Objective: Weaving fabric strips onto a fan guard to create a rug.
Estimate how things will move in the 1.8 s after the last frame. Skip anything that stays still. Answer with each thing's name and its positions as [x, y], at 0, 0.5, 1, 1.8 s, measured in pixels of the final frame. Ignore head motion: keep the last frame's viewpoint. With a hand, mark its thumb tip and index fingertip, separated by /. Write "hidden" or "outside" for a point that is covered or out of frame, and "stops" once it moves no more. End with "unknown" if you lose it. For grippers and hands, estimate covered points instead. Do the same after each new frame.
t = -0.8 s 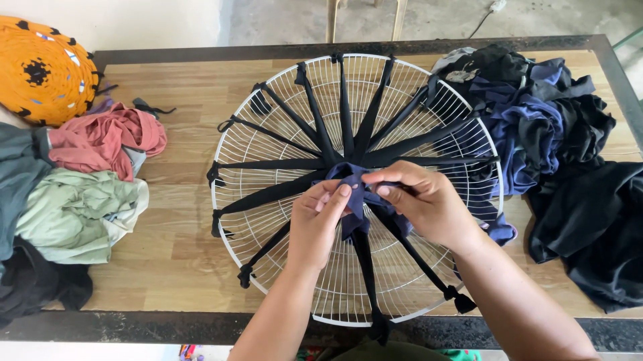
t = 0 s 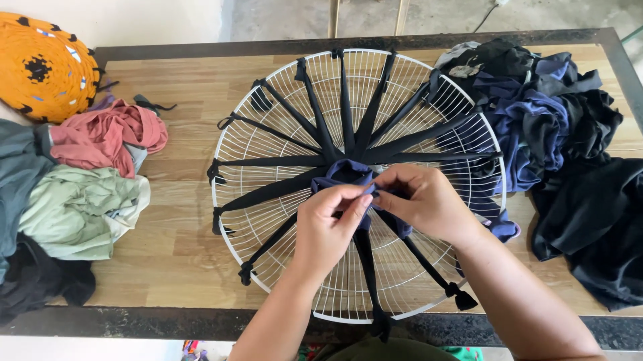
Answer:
navy blue fabric strip: [362, 188] [370, 191] [367, 200] [363, 193]
left hand: [368, 198]/[367, 194] [363, 203]/[363, 181] [357, 205]/[363, 195] [357, 193]/[357, 185]

